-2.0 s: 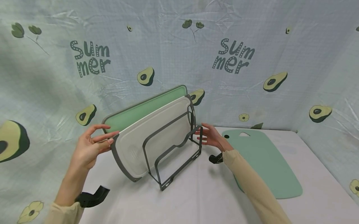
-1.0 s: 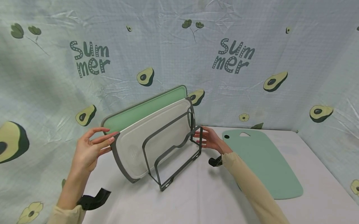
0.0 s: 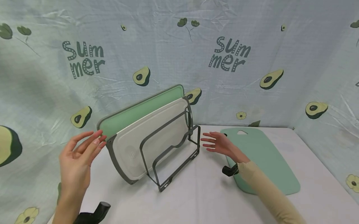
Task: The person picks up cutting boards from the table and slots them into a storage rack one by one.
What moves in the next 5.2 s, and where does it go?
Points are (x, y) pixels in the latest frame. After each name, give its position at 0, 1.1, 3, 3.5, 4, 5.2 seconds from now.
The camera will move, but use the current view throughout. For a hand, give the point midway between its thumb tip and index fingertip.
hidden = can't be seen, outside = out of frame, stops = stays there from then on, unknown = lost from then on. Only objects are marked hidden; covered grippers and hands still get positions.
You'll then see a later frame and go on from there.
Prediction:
mint green cutting board with handle hole: (260, 159) (260, 159) (260, 159) (260, 159) (260, 159) (246, 166)
left hand: (95, 135) (178, 152) (222, 161) (224, 161) (223, 160) (214, 166)
right hand: (204, 133) (256, 153) (290, 154) (285, 148) (280, 146) (273, 156)

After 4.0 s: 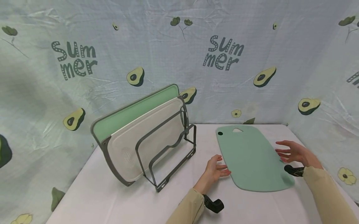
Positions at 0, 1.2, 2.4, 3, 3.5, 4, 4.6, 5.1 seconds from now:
mint green cutting board with handle hole: (251, 157) (242, 163) (229, 157) (221, 143) (206, 134) (192, 126) (178, 115) (163, 108)
left hand: (220, 158) (211, 164) (195, 153) (187, 141) (171, 134) (155, 123) (140, 106) (123, 97)
right hand: (274, 143) (268, 152) (260, 146) (254, 134) (242, 127) (230, 123) (219, 114) (207, 112)

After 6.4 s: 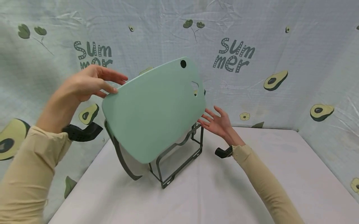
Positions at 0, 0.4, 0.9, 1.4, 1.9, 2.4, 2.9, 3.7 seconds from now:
mint green cutting board with handle hole: (156, 109) (159, 114) (159, 123) (162, 131) (164, 136) (165, 137) (165, 138) hidden
left hand: (123, 85) (126, 91) (129, 102) (134, 111) (136, 117) (137, 120) (140, 119) unknown
right hand: (206, 107) (207, 111) (206, 118) (205, 125) (205, 130) (205, 131) (205, 133) unknown

